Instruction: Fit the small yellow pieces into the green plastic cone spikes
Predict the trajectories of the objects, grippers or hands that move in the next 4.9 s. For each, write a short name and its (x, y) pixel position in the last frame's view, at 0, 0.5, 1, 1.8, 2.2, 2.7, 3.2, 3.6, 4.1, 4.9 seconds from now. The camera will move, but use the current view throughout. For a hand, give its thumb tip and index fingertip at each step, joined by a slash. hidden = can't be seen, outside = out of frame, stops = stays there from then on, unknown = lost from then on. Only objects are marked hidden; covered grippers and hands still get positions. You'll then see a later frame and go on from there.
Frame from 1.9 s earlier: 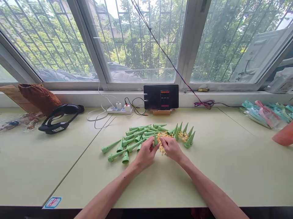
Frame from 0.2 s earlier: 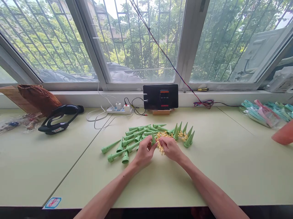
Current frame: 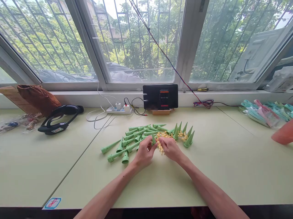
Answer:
right hand: (159, 138)/(164, 147) (159, 138)/(160, 145) (159, 138)/(165, 147) (159, 139)/(157, 137) (160, 139)/(158, 142) (160, 138)/(163, 145) (159, 138)/(166, 146) (159, 138)/(159, 144) (157, 142)/(154, 138) (158, 141)/(158, 144)

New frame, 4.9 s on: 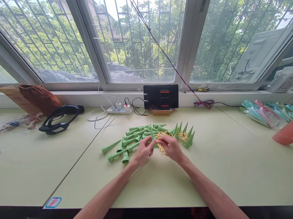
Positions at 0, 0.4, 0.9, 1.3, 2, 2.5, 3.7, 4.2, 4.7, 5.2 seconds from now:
left hand: (158, 141)/(157, 144) (158, 141)/(159, 142) (160, 144)/(157, 147) (160, 145)/(155, 149) (157, 139)/(155, 144) (158, 140)/(157, 144) (159, 143)/(158, 144) (158, 139)/(157, 143) (158, 141)/(159, 142) (160, 143)/(159, 144)
right hand: (158, 141)/(158, 144) (159, 140)/(161, 146) (160, 139)/(167, 146) (160, 140)/(167, 146) (158, 141)/(157, 142) (159, 140)/(160, 145) (159, 139)/(166, 147) (160, 139)/(158, 141) (160, 140)/(161, 144) (160, 139)/(166, 146)

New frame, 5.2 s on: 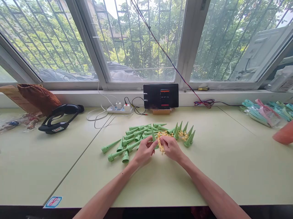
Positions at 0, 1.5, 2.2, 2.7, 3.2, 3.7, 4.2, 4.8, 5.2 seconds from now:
green plastic cone spike: (154, 137) (154, 138) (155, 138) (155, 138) (156, 139) (158, 143) (154, 138) stops
right hand: (160, 138)/(166, 146) (160, 138)/(165, 146) (160, 137)/(166, 146) (160, 137)/(160, 140) (161, 138)/(164, 144) (162, 138)/(168, 144) (160, 138)/(160, 140) (160, 139)/(161, 143) (161, 139)/(166, 146)

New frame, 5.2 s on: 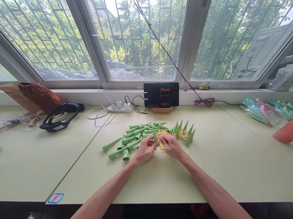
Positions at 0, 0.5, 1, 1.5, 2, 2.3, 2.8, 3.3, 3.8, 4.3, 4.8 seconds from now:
left hand: (160, 142)/(158, 144) (160, 143)/(159, 145) (161, 141)/(161, 141) (162, 142)/(161, 142) (162, 143)/(162, 141) (161, 142)/(163, 141) (159, 142)/(164, 135) (160, 142)/(165, 135) (160, 141)/(164, 143) (160, 143)/(164, 144) (159, 140)/(164, 139)
right hand: (161, 137)/(166, 145) (160, 137)/(166, 145) (161, 136)/(165, 143) (161, 137)/(166, 145) (161, 137)/(165, 145) (161, 138)/(165, 146) (158, 141)/(162, 147) stops

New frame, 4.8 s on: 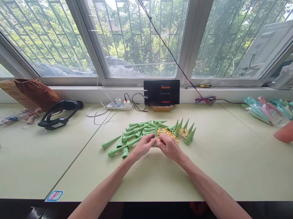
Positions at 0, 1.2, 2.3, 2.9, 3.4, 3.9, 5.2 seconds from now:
green plastic cone spike: (156, 136) (152, 144) (154, 148) (154, 148) (154, 148) (154, 148) hidden
small yellow piece: hidden hidden hidden (157, 135) (157, 135) (163, 131) (162, 131)
left hand: (159, 138)/(164, 138) (154, 143)/(156, 144) (154, 137)/(156, 135) (156, 137)/(158, 135) (156, 137)/(159, 138) (156, 138)/(158, 141) (153, 135)/(156, 134)
right hand: (157, 140)/(162, 145) (159, 139)/(160, 141) (161, 136)/(160, 139) (160, 136)/(158, 137) (160, 136)/(159, 137) (164, 132)/(163, 133) (164, 132)/(162, 133)

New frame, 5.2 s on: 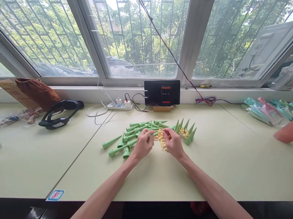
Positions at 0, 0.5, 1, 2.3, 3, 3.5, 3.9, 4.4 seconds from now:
small yellow piece: (163, 131) (159, 134) (157, 137) (156, 137) (158, 136) (157, 137) (157, 137) (159, 135)
right hand: (164, 132)/(162, 133) (161, 136)/(158, 136) (159, 137)/(157, 138) (158, 138)/(157, 139) (159, 136)/(162, 144) (158, 138)/(156, 138) (159, 138)/(157, 139) (160, 136)/(160, 144)

